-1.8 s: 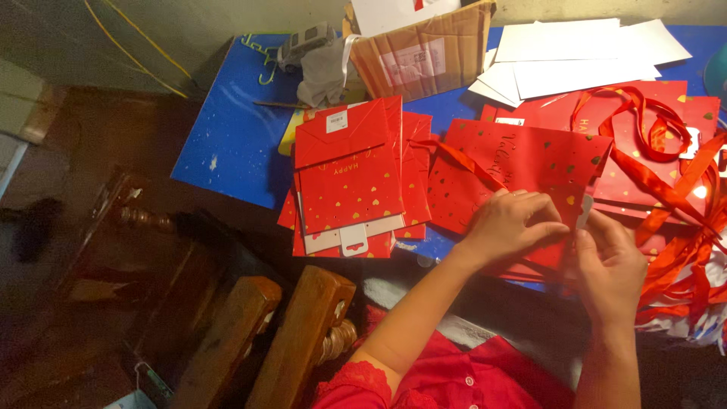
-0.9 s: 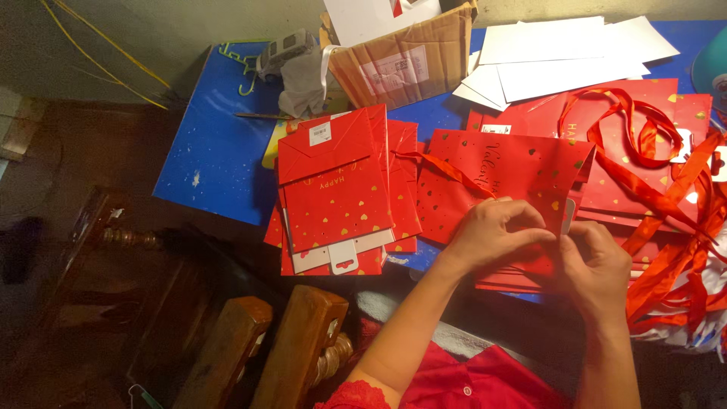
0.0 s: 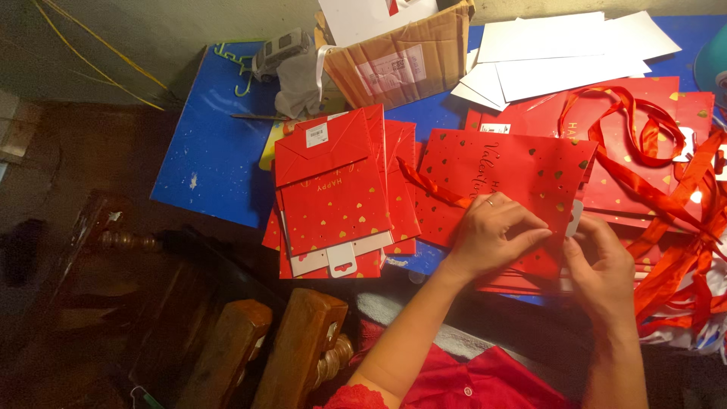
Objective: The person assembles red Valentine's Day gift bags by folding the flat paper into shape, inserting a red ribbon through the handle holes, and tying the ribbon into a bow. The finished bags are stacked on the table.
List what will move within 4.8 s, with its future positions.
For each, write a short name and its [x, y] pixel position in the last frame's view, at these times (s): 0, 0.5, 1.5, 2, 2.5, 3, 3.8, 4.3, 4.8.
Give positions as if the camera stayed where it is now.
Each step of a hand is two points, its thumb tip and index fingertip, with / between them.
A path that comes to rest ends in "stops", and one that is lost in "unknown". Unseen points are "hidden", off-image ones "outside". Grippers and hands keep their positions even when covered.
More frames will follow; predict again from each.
red satin ribbon: [443, 193] [443, 194] [451, 197] [451, 196] [452, 197] [453, 198] [455, 199] [461, 200] [461, 199]
right hand: [565, 238]/[566, 218] [564, 236]/[563, 232] [578, 224]/[580, 223] [562, 239]/[560, 226] [577, 228]/[578, 222] [565, 237]/[562, 226] [565, 238]/[565, 226] [578, 226]/[583, 221] [575, 234]/[578, 222]

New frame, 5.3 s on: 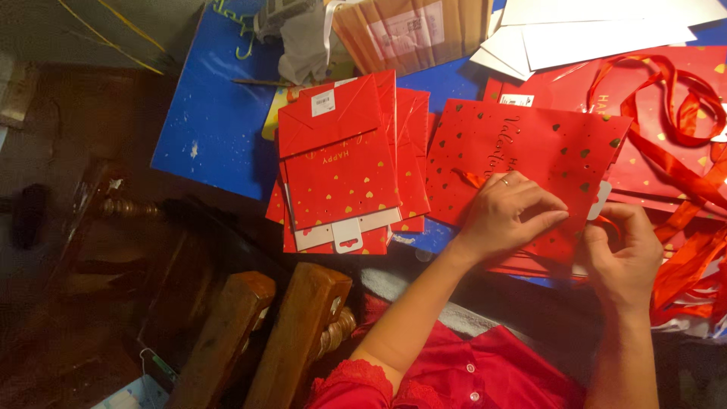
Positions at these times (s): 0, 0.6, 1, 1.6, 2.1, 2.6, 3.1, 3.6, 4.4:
right hand: [592, 223]/[597, 216] [594, 222]/[601, 217] [587, 223]/[591, 220] [592, 229]/[607, 206] [597, 220]/[602, 218] [589, 225]/[597, 214] [598, 214]/[603, 220] [604, 211]/[615, 214] [596, 219]/[604, 217]

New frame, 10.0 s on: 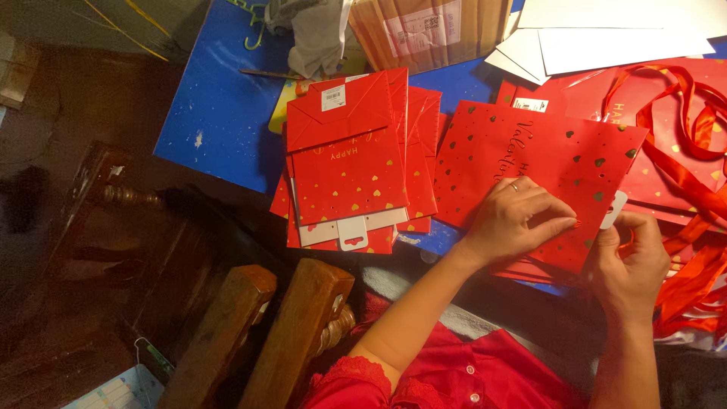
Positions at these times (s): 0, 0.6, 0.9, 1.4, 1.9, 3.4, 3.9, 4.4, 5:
right hand: [604, 225]/[608, 229] [596, 224]/[600, 224] [598, 223]/[601, 224] [592, 231]/[594, 228] [596, 230]/[596, 229] [589, 234]/[596, 218] [602, 220]/[606, 223] [595, 231]/[597, 224] [597, 229]/[600, 221]

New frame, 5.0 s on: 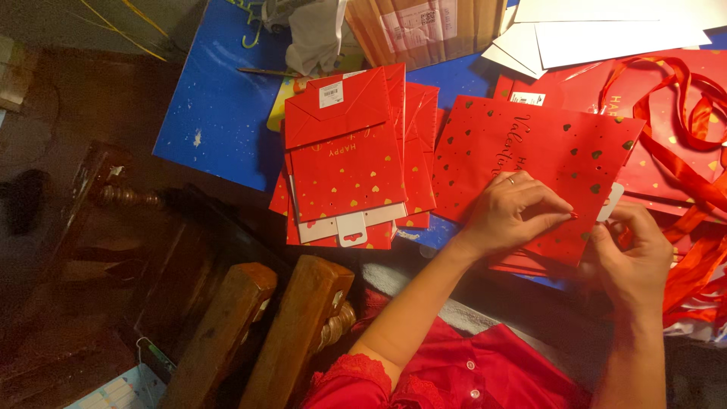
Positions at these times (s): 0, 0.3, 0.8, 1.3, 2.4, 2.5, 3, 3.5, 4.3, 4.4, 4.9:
red Valentine's gift bag: [532, 175] [531, 176] [531, 176] [532, 176] [532, 174] [532, 171] [522, 171] [595, 140] [545, 134] [543, 134] [532, 174]
red satin ribbon: hidden hidden hidden hidden hidden hidden hidden hidden [585, 178] [588, 180] [578, 191]
left hand: [567, 221]/[565, 212] [567, 222]/[567, 212] [564, 222]/[561, 216] [565, 226]/[564, 218] [596, 224]/[582, 163] [574, 207]/[565, 169] [530, 193]/[527, 184] [563, 244]/[558, 239] [579, 178]/[569, 171] [582, 182]/[571, 177] [570, 190]/[567, 199]
right hand: [596, 222]/[599, 215] [599, 213]/[605, 220] [598, 214]/[607, 225] [599, 213]/[604, 221] outside [725, 179]/outside [644, 203]/[644, 191] [620, 265]/[613, 198] [594, 198]/[598, 185] [596, 199]/[603, 182] [640, 189]/[665, 179]

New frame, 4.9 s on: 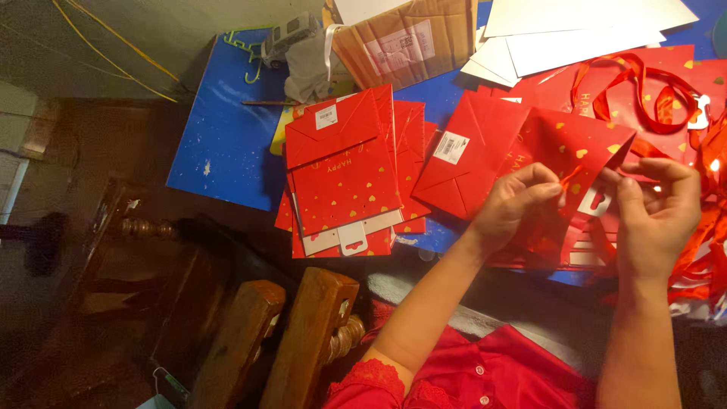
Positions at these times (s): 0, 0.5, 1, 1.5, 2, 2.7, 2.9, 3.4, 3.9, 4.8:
red satin ribbon: [565, 184] [567, 180] [552, 201] [541, 203] [582, 184] [534, 188] [534, 189] [552, 181] [562, 179] [556, 177]
left hand: [556, 184]/[556, 192] [581, 179]/[575, 169] [562, 173]/[565, 176] [541, 172]/[546, 176] [528, 169]/[532, 173] [528, 175]/[530, 177] [527, 175]/[529, 174] [568, 192]/[566, 173] [552, 172]/[548, 170] [571, 185]/[566, 169]
right hand: [623, 177]/[646, 165] [597, 189]/[610, 174] [575, 193]/[590, 165] [588, 190]/[584, 194] [628, 191]/[622, 203] [579, 193]/[581, 191] [581, 192]/[583, 191] [581, 186]/[589, 185] [582, 189]/[585, 185] [586, 192]/[588, 189]

